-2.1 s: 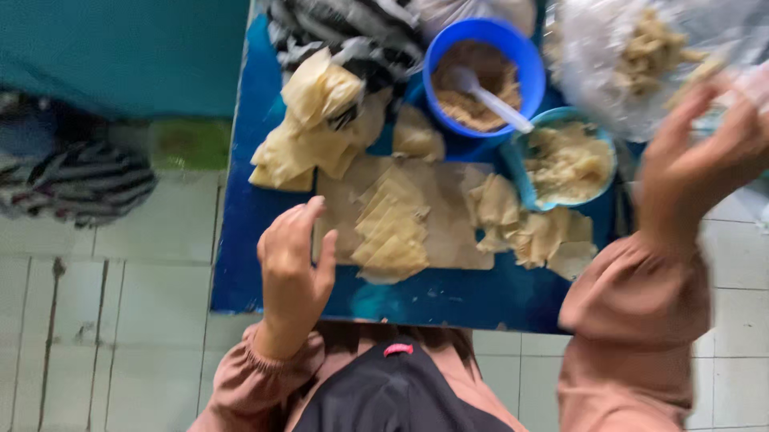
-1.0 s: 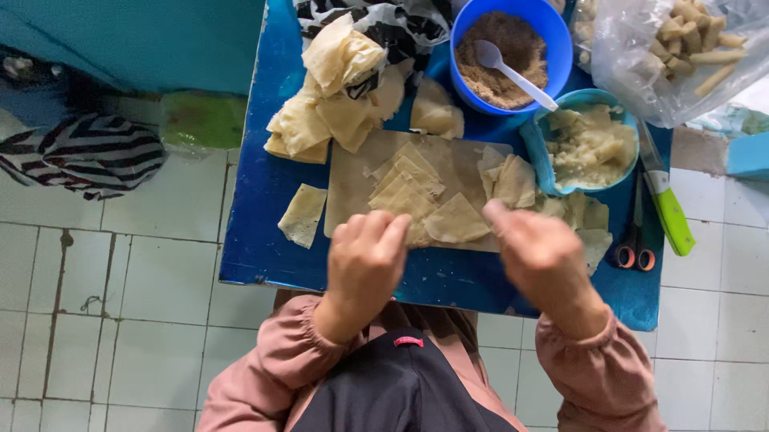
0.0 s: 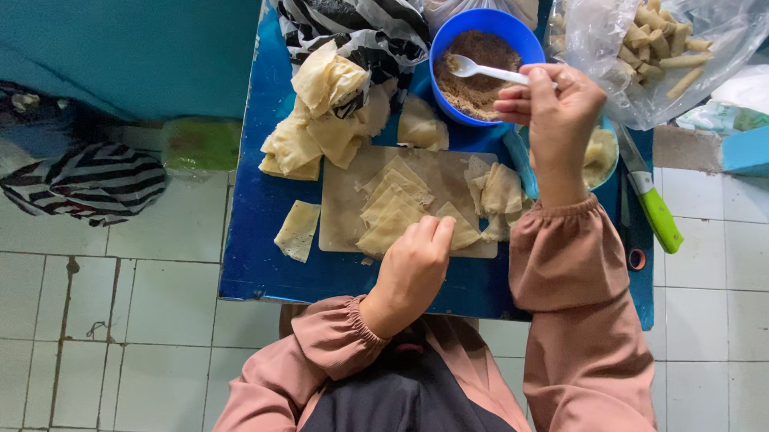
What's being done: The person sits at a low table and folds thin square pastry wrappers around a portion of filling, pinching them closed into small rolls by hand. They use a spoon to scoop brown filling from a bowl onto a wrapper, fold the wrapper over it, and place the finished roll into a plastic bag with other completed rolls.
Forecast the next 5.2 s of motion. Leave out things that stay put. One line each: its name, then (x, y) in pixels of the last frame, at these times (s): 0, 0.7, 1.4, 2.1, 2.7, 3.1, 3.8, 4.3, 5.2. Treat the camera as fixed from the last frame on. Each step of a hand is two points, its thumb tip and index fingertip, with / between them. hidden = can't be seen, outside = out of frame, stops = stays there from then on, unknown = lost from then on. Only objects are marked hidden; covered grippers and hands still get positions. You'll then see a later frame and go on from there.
white plastic spoon: (490, 72) (496, 238) (513, 139) (503, 78) stops
left hand: (440, 246)/(449, 222) (433, 236)/(436, 203) (438, 236)/(445, 205) (437, 244)/(439, 233) (442, 240)/(441, 221) (445, 240)/(453, 214) (439, 254)/(438, 240) (438, 233)/(438, 230) (442, 237)/(445, 225)
right hand: (536, 63)/(521, 69) (545, 253)/(534, 243) (547, 181)/(549, 171) (466, 231)/(475, 230) (467, 233)/(474, 207) (465, 248)/(465, 230) (460, 244)/(461, 236) (465, 240)/(460, 226) (453, 241)/(461, 232)

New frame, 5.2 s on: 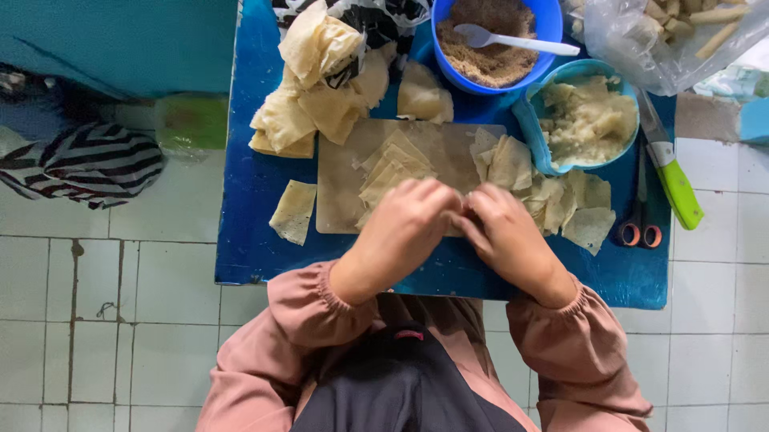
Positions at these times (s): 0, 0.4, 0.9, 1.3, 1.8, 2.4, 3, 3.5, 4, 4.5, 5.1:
white plastic spoon: (514, 41) (514, 41) (514, 41) (514, 41) (514, 41) (514, 41) (514, 41) (514, 41) (505, 33) (513, 35) (509, 224)
square pastry wrapper: (460, 214) (457, 213) (455, 209) (457, 196) outside hidden hidden hidden hidden hidden hidden
square pastry wrapper: hidden hidden hidden (400, 212) (400, 212) (400, 212) (411, 213) (457, 213) stops
left hand: (446, 217)/(449, 205) (442, 231)/(443, 220) (447, 211)/(439, 205) (395, 197)/(395, 172) (358, 197)/(352, 182) (387, 198)/(380, 196) (385, 195)/(378, 193) (430, 224)/(417, 217) (436, 226)/(436, 218) stops
right hand: (458, 220)/(466, 211) (463, 230)/(464, 217) (467, 223)/(463, 207) (465, 212)/(468, 174) (754, 57)/outside (447, 240)/(427, 218) (454, 235)/(444, 216) (564, 138)/(571, 118) (536, 23)/(534, 20) (579, 24)/(555, 27) (565, 232)/(544, 222)

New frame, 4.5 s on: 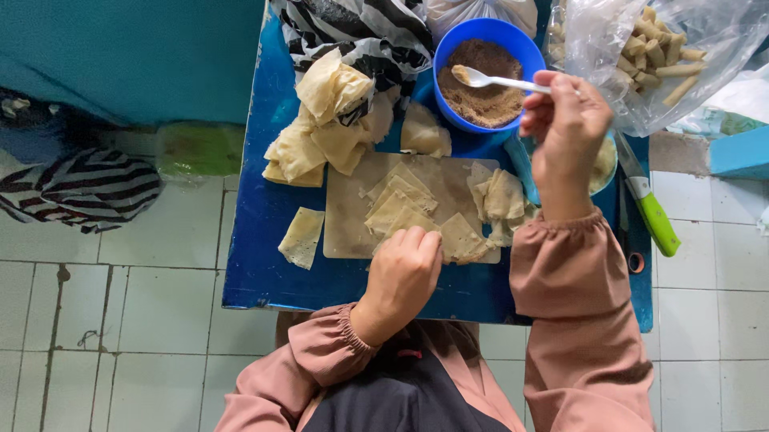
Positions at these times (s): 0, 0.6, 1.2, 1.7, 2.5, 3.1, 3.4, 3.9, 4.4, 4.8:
white plastic spoon: (505, 82) (504, 250) (500, 256) (515, 242) (505, 82) stops
left hand: (440, 250)/(436, 244) (438, 246)/(432, 243) (443, 247)/(438, 242) (450, 246)/(446, 242) (454, 256)/(445, 247) (456, 255)/(444, 246) (459, 255)/(446, 248) (453, 260)/(460, 243) (437, 268)/(443, 251) (451, 243)/(446, 236)
right hand: (562, 74)/(540, 75) (557, 258)/(536, 249) (540, 281)/(527, 268) (573, 252)/(553, 243) (503, 205)/(511, 206) (480, 245)/(488, 240) (484, 242)/(489, 235) (471, 251)/(474, 239) (467, 249)/(469, 243) (464, 252)/(467, 244)

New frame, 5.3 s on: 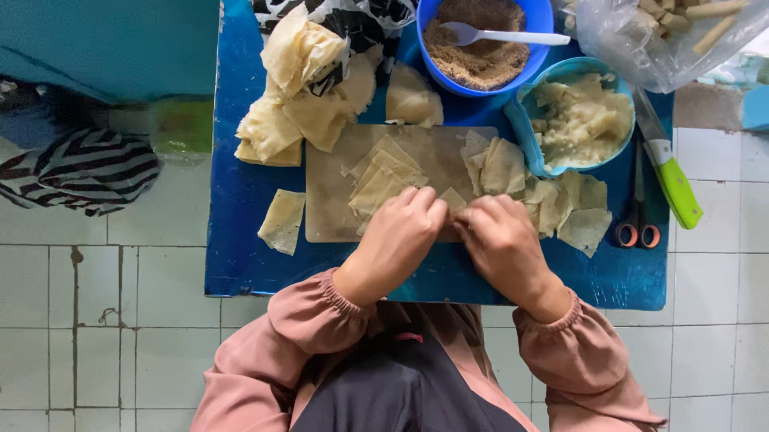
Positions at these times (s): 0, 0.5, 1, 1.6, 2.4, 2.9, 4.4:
square pastry wrapper: (452, 206) (446, 208) (452, 202) (453, 213) (659, 54) hidden hidden
square pastry wrapper: hidden hidden hidden (382, 210) (382, 210) (393, 212) (452, 208)
left hand: (435, 224)/(434, 219) (437, 212)/(439, 202) (439, 210)/(434, 205) (431, 238)/(454, 193) (361, 202)/(345, 155) (378, 193)/(366, 193) (423, 213)/(423, 211)
right hand: (461, 228)/(462, 218) (455, 226)/(458, 215) (458, 222)/(460, 205) (461, 228)/(459, 194) (654, 71)/(665, 63) (441, 238)/(422, 216) (548, 13)/(527, 18)

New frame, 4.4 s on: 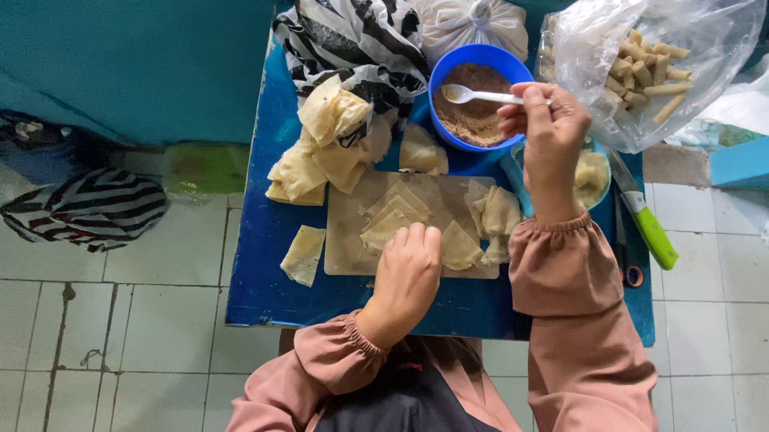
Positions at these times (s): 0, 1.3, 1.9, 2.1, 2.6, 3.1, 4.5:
white plastic spoon: (490, 96) (488, 241) (485, 109) stops
square pastry wrapper: (458, 245) (443, 249) (446, 247) (446, 246) (444, 246) (442, 242) (439, 243)
left hand: (429, 250)/(430, 249) (432, 262)/(431, 224) (430, 268)/(438, 256) (434, 266)/(438, 251) (437, 267)/(439, 257) (430, 272)/(438, 256) (424, 247)/(424, 238)
right hand: (534, 87)/(517, 89) (514, 284)/(513, 280) (509, 172)/(514, 175) (462, 262)/(473, 254) (465, 257)/(472, 238) (462, 281)/(453, 259) (447, 255)/(454, 253)

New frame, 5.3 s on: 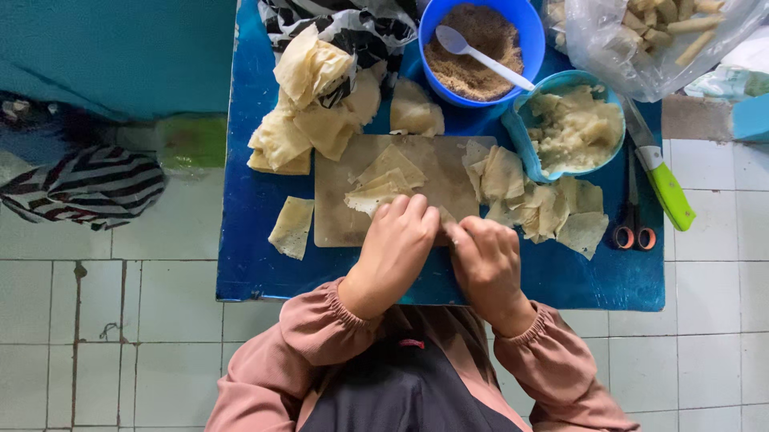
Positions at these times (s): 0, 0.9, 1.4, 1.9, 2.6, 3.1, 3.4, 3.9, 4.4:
white plastic spoon: (483, 59) (483, 59) (483, 59) (483, 59) (486, 58) (488, 46) (502, 46) (492, 203) (451, 251)
square pastry wrapper: (446, 227) outside hidden hidden hidden hidden hidden hidden hidden
square pastry wrapper: (373, 198) (373, 198) (380, 206) (408, 217) (458, 224) (449, 221) (449, 224) (432, 214) (434, 215)
left hand: (428, 230)/(428, 224) (359, 187)/(355, 182) (370, 181)/(363, 181) (372, 175)/(364, 173) (430, 227)/(426, 225) (437, 236)/(429, 227) (432, 230)/(430, 219) (415, 224)/(410, 202) (418, 224)/(416, 198)
right hand: (455, 244)/(451, 221) (753, 10)/outside (396, 240)/(398, 210) (452, 238)/(440, 221) (522, 77)/(539, 64) (503, 36)/(497, 39) (553, 33)/(535, 33) (559, 202)/(538, 197) (480, 296)/(466, 279)

